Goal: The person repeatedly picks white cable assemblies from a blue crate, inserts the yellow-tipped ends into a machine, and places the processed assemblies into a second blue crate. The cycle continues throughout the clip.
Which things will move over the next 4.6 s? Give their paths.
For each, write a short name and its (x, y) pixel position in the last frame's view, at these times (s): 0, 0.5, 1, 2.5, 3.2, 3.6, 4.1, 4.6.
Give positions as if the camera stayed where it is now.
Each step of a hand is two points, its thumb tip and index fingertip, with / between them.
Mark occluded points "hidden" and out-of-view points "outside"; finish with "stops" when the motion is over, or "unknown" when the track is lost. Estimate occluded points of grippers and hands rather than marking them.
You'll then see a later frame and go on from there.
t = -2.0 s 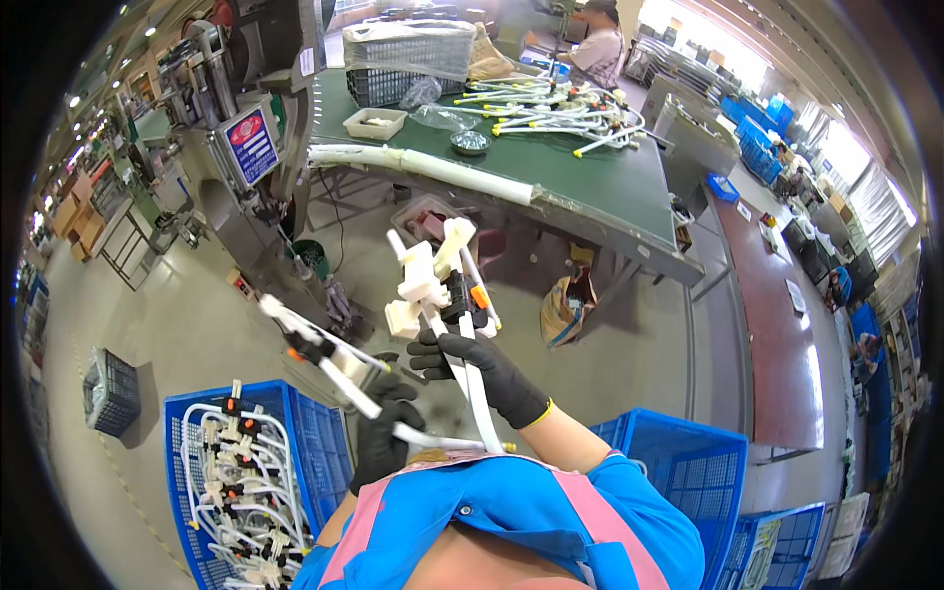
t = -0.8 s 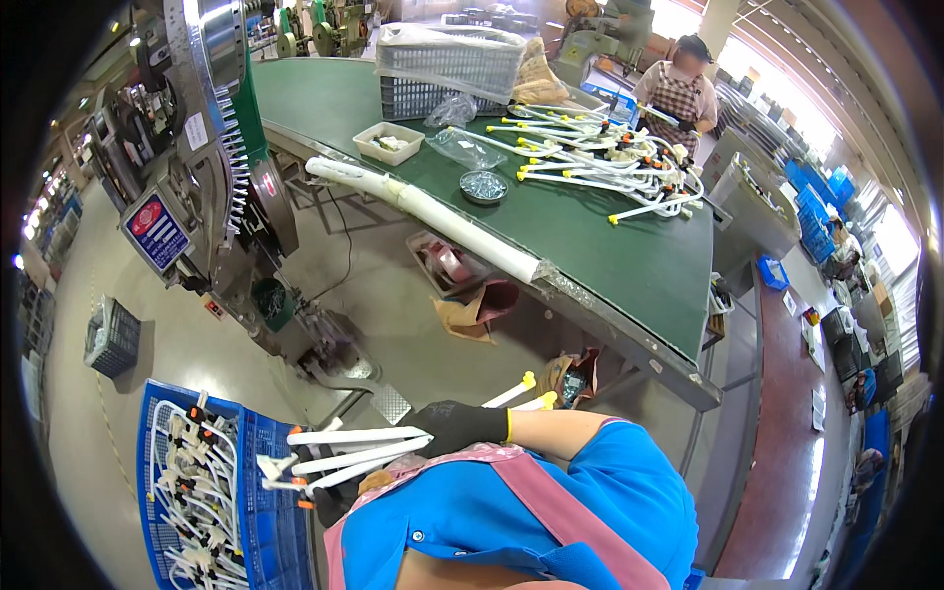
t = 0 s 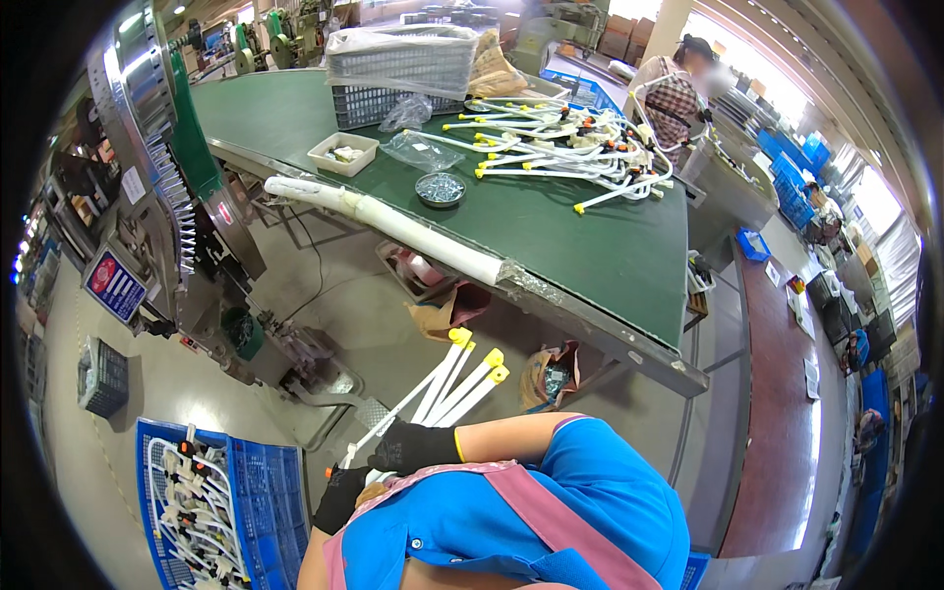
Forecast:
bunch of white yellow-tipped tube assemblies: (410, 425) (402, 433) (365, 456) (233, 456) (222, 443) (213, 441) (225, 435) (239, 443)
left hand: (375, 488)/(376, 475) (375, 491)/(372, 479) (356, 517)/(342, 492) (252, 518)/(228, 489) (235, 503)/(218, 471) (210, 502)/(192, 467) (228, 508)/(207, 475) (235, 501)/(221, 487)
right hand: (387, 469)/(378, 467) (393, 471)/(379, 462) (387, 451)/(368, 421) (223, 346)/(223, 338) (216, 340)/(214, 340) (223, 333)/(211, 333) (213, 348)/(211, 333) (210, 353)/(219, 343)

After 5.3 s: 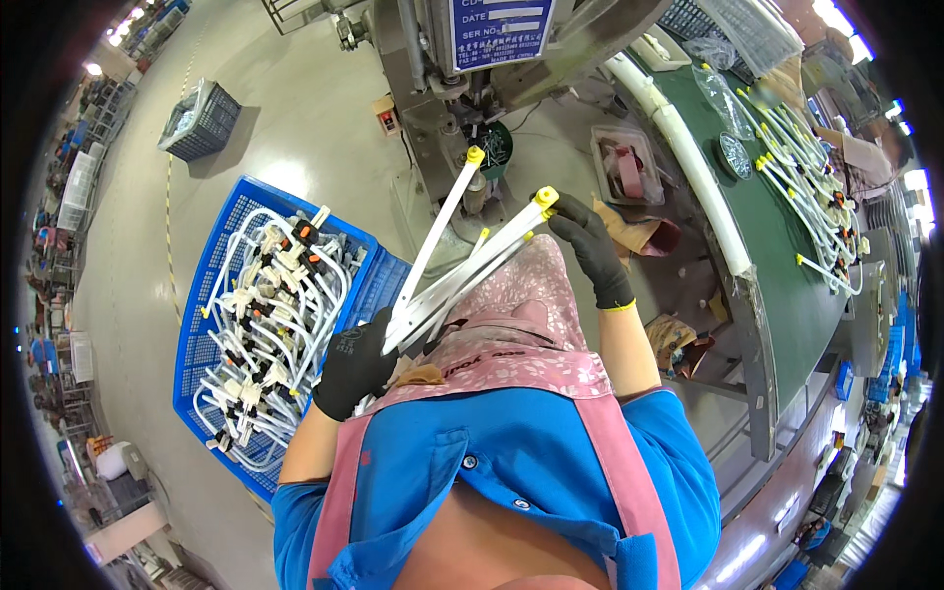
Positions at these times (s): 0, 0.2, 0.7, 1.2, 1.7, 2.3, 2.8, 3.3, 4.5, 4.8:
bunch of white yellow-tipped tube assemblies: (435, 295) (437, 288) (433, 285) (403, 276) (400, 269) (400, 261) (386, 262) (384, 276) (405, 284) (404, 253)
left hand: (399, 351)/(388, 307) (402, 354)/(388, 310) (384, 358)/(381, 308) (358, 352)/(346, 302) (365, 347)/(350, 300) (357, 337)/(346, 302) (342, 343)/(334, 308) (344, 366)/(336, 331) (374, 373)/(360, 329) (364, 355)/(364, 309)
right hand: (551, 223)/(540, 194) (541, 220)/(542, 191) (537, 203)/(534, 177) (491, 160)/(481, 140) (471, 150)/(470, 138) (458, 156)/(462, 146) (461, 155)/(464, 141) (460, 158)/(465, 143) (452, 207)/(460, 196) (453, 163)/(465, 159)

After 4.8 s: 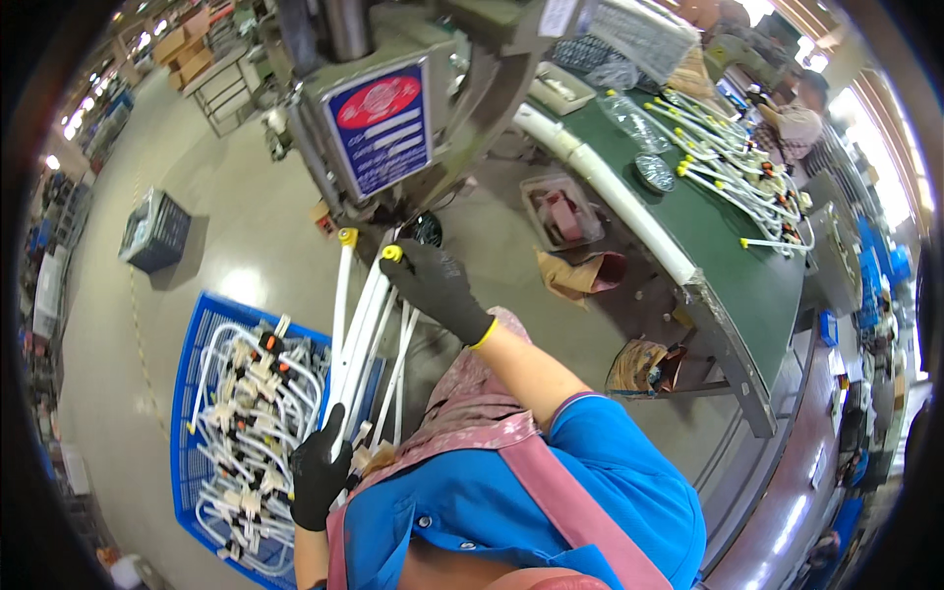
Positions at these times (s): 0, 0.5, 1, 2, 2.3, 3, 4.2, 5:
bunch of white yellow-tipped tube assemblies: (361, 354) (367, 345) (375, 348) (370, 358) (368, 370) (366, 373) (368, 536) (453, 466)
left hand: (347, 451)/(338, 410) (354, 433)/(344, 387) (371, 430)/(360, 390) (363, 424)/(357, 381) (361, 442)/(350, 391) (364, 443)/(349, 400) (392, 573)/(298, 566) (377, 551)/(360, 549)
right hand: (387, 264)/(398, 256) (393, 248)/(400, 243) (408, 246)/(411, 232) (396, 244)/(400, 231) (401, 254)/(404, 244) (426, 278)/(432, 259) (412, 349)/(398, 374) (451, 430)/(426, 444)

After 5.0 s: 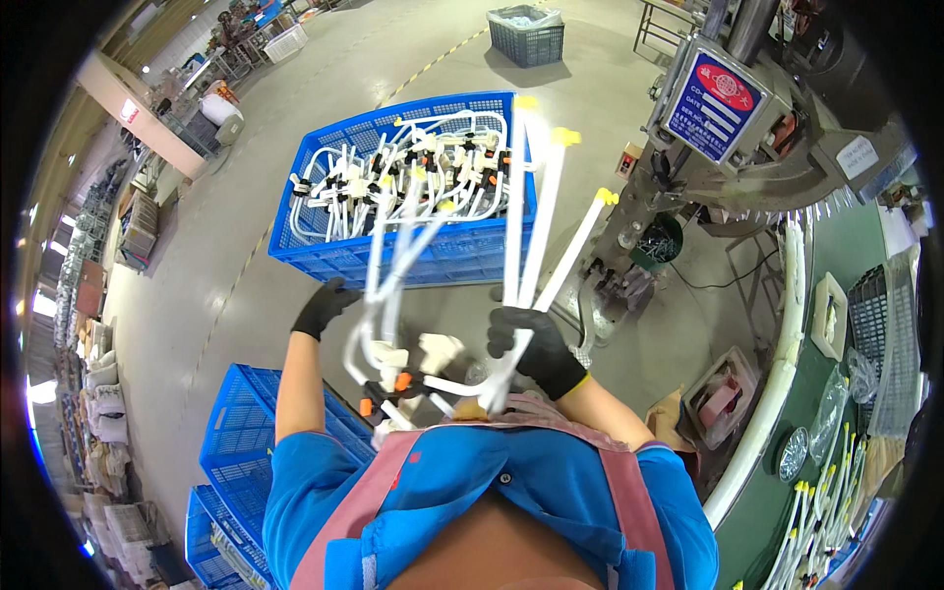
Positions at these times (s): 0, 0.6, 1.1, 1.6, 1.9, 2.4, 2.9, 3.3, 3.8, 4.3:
bunch of white yellow-tipped tube assemblies: (472, 324) (479, 325) (495, 352) (513, 283) (511, 267) (509, 265) (506, 266) (511, 259) (503, 266) (508, 258)
left hand: (356, 294)/(352, 282) (452, 382)/(448, 350) (434, 404)/(435, 363) (429, 328)/(445, 291) (428, 306)/(447, 275) (420, 294)/(442, 273) (416, 288)/(442, 268) (413, 286)/(442, 262) (425, 293)/(444, 268) (423, 291)/(459, 255)
right hand: (509, 311)/(487, 295) (484, 344)/(481, 316) (617, 268)/(619, 262) (654, 221)/(663, 215) (650, 220)/(658, 217) (645, 215)/(647, 216) (643, 220)/(645, 218) (633, 224)/(637, 227) (602, 253)/(599, 256) (604, 230)/(608, 235)

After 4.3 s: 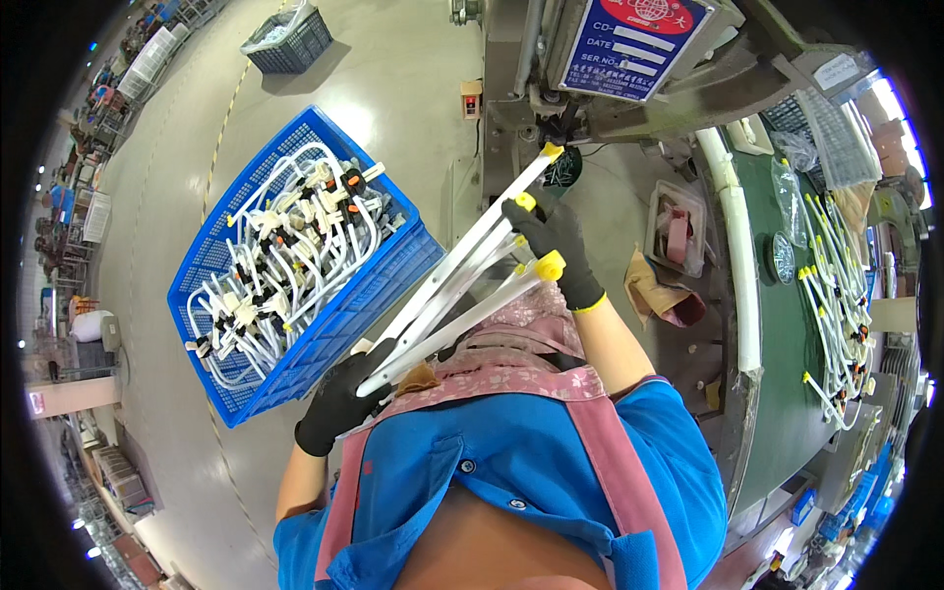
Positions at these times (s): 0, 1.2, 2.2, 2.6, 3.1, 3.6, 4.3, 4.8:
bunch of white yellow-tipped tube assemblies: (440, 307) (457, 275) (457, 283) (460, 282) (458, 276) (446, 254) (435, 247) (447, 255)
left hand: (390, 392)/(393, 339) (418, 334)/(431, 294) (419, 356)/(438, 304) (424, 354)/(440, 308) (421, 345)/(437, 301) (414, 300)/(428, 252) (408, 299)/(423, 249) (411, 312)/(426, 264)
right hand: (510, 208)/(514, 207) (539, 158)/(547, 146) (541, 162)/(545, 152) (547, 188)/(547, 178) (568, 234)/(567, 210) (550, 164)/(553, 152) (541, 169)/(547, 163) (543, 204)/(544, 193)

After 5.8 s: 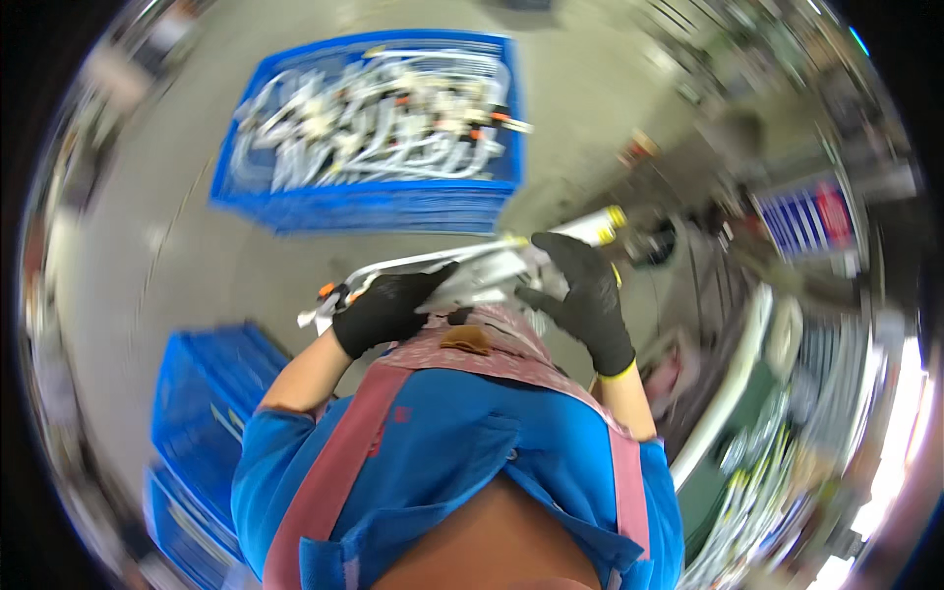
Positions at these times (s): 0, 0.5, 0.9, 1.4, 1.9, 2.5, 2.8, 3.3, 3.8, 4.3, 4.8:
bunch of white yellow-tipped tube assemblies: (465, 273) (376, 343) (324, 356) (299, 464) (286, 517) (298, 489) (298, 489) (298, 489) (298, 489) hidden hidden
white yellow-tipped tube assembly: hidden hidden hidden hidden hidden hidden hidden hidden hidden (300, 154) (316, 181)
left hand: (429, 316)/(458, 261) (438, 374)/(438, 354) (357, 450)/(312, 446) (280, 558)/(267, 537) outside/(327, 585) (353, 508)/(351, 504) (335, 479)/(334, 481) (292, 372)/(296, 366) (297, 255)/(304, 257) (317, 171)/(305, 172) (326, 199)/(325, 203)
right hand: (526, 295)/(541, 251) (479, 379)/(458, 362) (424, 402)/(410, 389) (278, 491)/(259, 502) (248, 536)/(251, 554) (305, 411)/(295, 410) (334, 401)/(326, 393) (377, 304)/(375, 297) (411, 259)/(413, 249) (358, 230)/(370, 222) (370, 266)/(381, 264)

